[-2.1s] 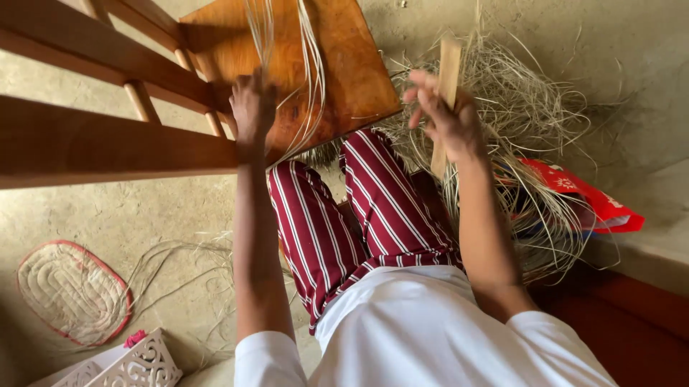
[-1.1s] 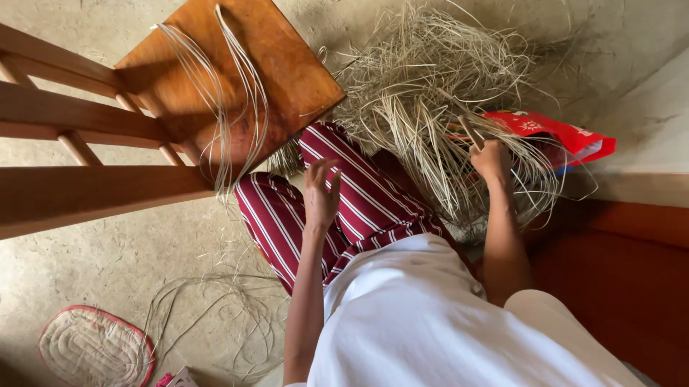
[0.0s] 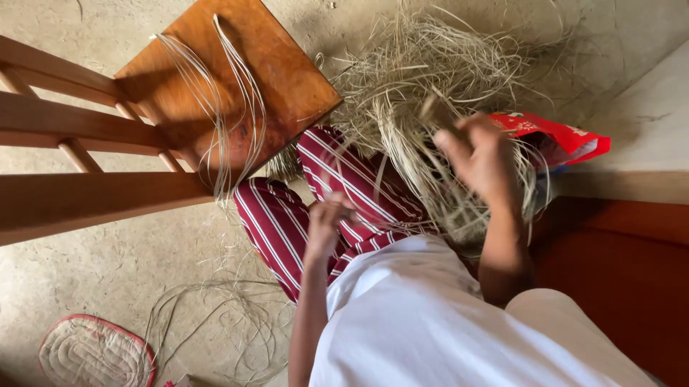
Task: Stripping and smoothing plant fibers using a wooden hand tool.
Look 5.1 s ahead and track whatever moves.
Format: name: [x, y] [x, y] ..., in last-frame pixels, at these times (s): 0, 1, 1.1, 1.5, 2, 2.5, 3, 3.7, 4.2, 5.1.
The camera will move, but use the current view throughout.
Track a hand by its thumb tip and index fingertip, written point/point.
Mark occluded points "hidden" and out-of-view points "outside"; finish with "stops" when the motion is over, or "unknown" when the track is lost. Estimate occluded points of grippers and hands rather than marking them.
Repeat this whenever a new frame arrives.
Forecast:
flat wooden stripping tool: [447, 120] [376, 247] [374, 257] [382, 149] [349, 177] [340, 168] [407, 111] [384, 114] [362, 139] [351, 162]
bundle of pale plant fibers: [431, 183] [358, 145] [327, 117] [355, 133] [317, 127] [278, 144] [264, 208] [163, 180] [265, 204] [271, 236]
left hand: [338, 200]/[355, 211] [355, 194]/[385, 184] [351, 200]/[362, 192] [353, 230]/[354, 247] [321, 223]/[330, 207] [295, 209]/[315, 208] [112, 383]/[104, 386] [219, 259]/[241, 250] [206, 321]/[188, 322] [201, 276]/[212, 269]
right hand: [439, 135]/[454, 137] [369, 263]/[355, 242] [364, 263]/[352, 261] [354, 145]/[345, 144] [330, 157]/[304, 163] [330, 164]/[320, 138] [406, 75]/[398, 84] [351, 112]/[353, 99] [350, 111]/[342, 116] [326, 149]/[326, 160]

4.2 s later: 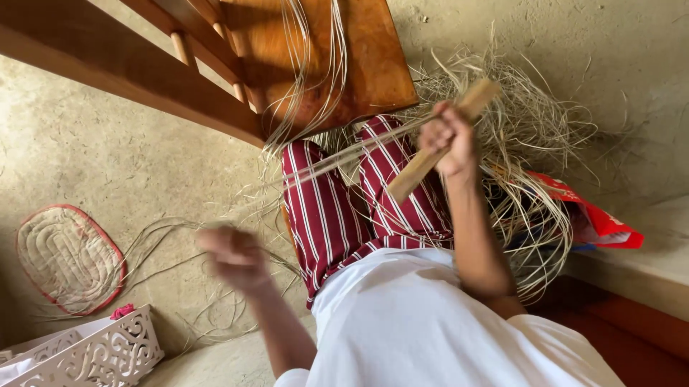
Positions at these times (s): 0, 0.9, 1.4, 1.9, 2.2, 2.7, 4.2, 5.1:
flat wooden stripping tool: [444, 140] [432, 154] [478, 140] [526, 70] [593, 138] [434, 200] [382, 164] [422, 52]
bundle of pale plant fibers: [334, 161] [329, 192] [327, 170] [337, 143] [330, 75] [339, 84] [369, 93] [306, 94]
left hand: [235, 247]/[218, 240] [250, 203]/[261, 200] [216, 229]/[226, 223] [391, 204]/[395, 193] [355, 167]/[357, 167] [376, 202]/[377, 204] [331, 159]/[331, 180] [287, 204]/[302, 218]
right hand: [444, 110]/[435, 111] [415, 133]/[408, 143] [471, 111]/[462, 119] [508, 82]/[524, 106] [570, 122]/[546, 125] [399, 202]/[380, 172] [353, 161]/[334, 152] [414, 30]/[415, 36]

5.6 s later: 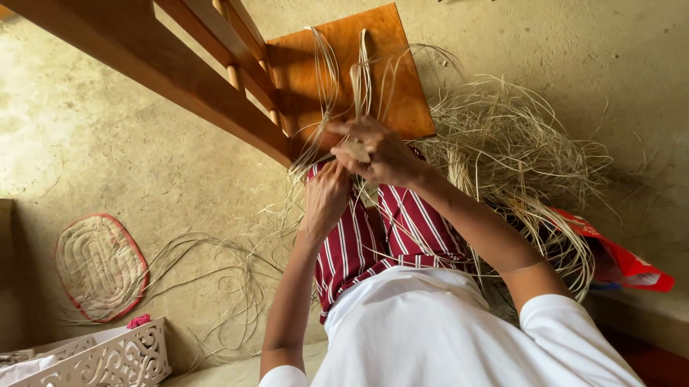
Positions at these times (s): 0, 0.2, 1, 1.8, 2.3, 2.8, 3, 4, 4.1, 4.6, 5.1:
flat wooden stripping tool: [353, 153] [341, 162] [394, 123] [453, 79] [375, 170] [379, 140] [428, 102] [404, 121] [425, 117] [365, 148] [388, 149]
bundle of pale plant fibers: [361, 97] [360, 97] [335, 121] [368, 159] [339, 156] [339, 187] [333, 189] [350, 183] [335, 188] [319, 150] [352, 168]
left hand: [339, 172]/[348, 168] [344, 176]/[341, 185] [327, 160]/[329, 132] [309, 220]/[315, 230] [328, 173]/[340, 183] [325, 212]/[336, 220] [282, 243]/[294, 248] [328, 220]/[338, 231] [282, 242]/[293, 251] [324, 183]/[332, 180] [356, 185]/[365, 193]
right hand: [340, 160]/[340, 155] [330, 166]/[334, 162] [376, 102]/[387, 123] [440, 59]/[451, 74] [350, 170]/[349, 157] [363, 132]/[362, 143] [415, 82]/[410, 102] [395, 96]/[392, 122] [414, 91]/[409, 115] [348, 146]/[362, 158] [373, 130]/[382, 148]

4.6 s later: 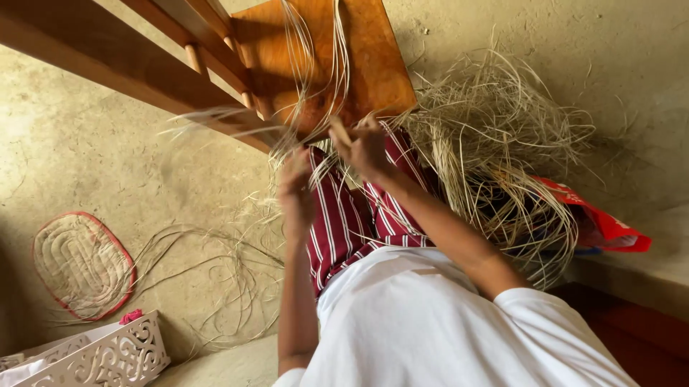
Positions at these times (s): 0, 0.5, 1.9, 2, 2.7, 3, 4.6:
flat wooden stripping tool: [342, 132] [368, 131] [340, 141] [341, 137] [363, 141] [425, 111] [421, 89]
bundle of pale plant fibers: [293, 138] [333, 152] [291, 140] [296, 172] [329, 158] [308, 194] [57, 366]
left hand: [301, 173]/[310, 169] [337, 171]/[347, 179] [313, 165]/[314, 150] [277, 174]/[285, 161] [343, 182]/[349, 196] [202, 278]/[201, 272] [88, 360]/[90, 364]
right hand: [324, 132]/[341, 143] [350, 111]/[361, 130] [336, 145]/[351, 153] [336, 143]/[353, 152] [344, 125]/[358, 141] [420, 80]/[420, 104] [416, 58]/[414, 79]

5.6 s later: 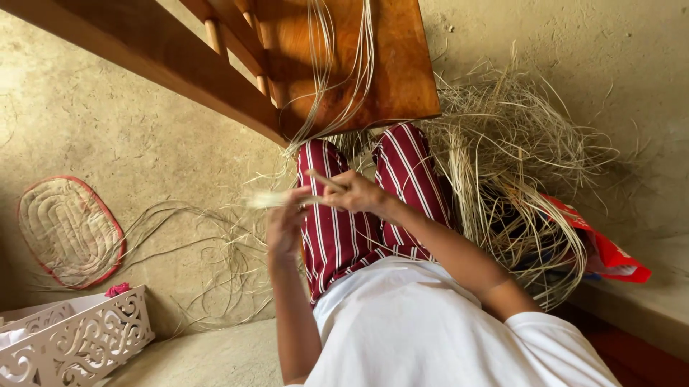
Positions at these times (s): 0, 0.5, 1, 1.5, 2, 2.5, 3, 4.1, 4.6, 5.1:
flat wooden stripping tool: [328, 183] [437, 68] [470, 153] [501, 179] [556, 205] [567, 201] [599, 208] [425, 180] [463, 155] [582, 130]
bundle of pale plant fibers: [285, 200] [300, 100] [325, 58] [331, 59] stops
bundle of long pale plant fibers: hidden hidden hidden hidden hidden [533, 231] [533, 280] [444, 78] [387, 143] [400, 158]
left hand: [286, 203]/[293, 194] [230, 207]/[223, 190] [287, 122]/[290, 116] [320, 148]/[330, 146] [370, 153]/[375, 151] [415, 159]/[418, 158] [461, 181]/[465, 170] [399, 194]/[413, 213] [221, 242]/[222, 223] [176, 249]/[188, 250]
right hand: [323, 201]/[318, 203] [452, 26]/[411, 38] [455, 125]/[442, 125] [501, 187]/[504, 191] [552, 218]/[560, 214] [564, 214]/[572, 213] [595, 222]/[598, 224] [405, 161]/[397, 165] [466, 134]/[444, 126] [605, 75]/[590, 85]

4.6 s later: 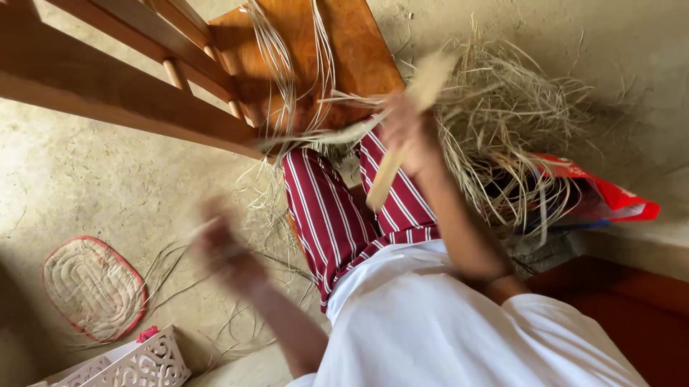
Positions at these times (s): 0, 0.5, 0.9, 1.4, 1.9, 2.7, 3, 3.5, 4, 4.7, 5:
flat wooden stripping tool: [409, 129] [506, 77] [449, 97] [447, 124] [558, 92] [524, 114] [448, 168] [395, 133] [474, 168] [535, 196] [441, 156]
bundle of long pale plant fibers: [334, 134] [358, 146] [332, 107] [326, 88] [394, 106] [234, 131] [292, 130] [352, 93] [383, 65] [378, 98] [367, 95]
left hand: [202, 261]/[199, 243] [178, 280]/[190, 279] [280, 204]/[276, 191] [366, 144]/[379, 144] [248, 180]/[260, 181] [231, 201]/[244, 195] [335, 195]/[352, 200] [356, 198]/[352, 186] [358, 154]/[364, 155] [367, 160]/[377, 170] [361, 157]/[361, 178]
right hand: [404, 108]/[385, 106] [509, 20]/[499, 33] [436, 62]/[419, 79] [441, 88]/[435, 98] [567, 48]/[556, 60] [510, 115]/[510, 131] [428, 176]/[440, 185] [353, 124]/[359, 125] unknown

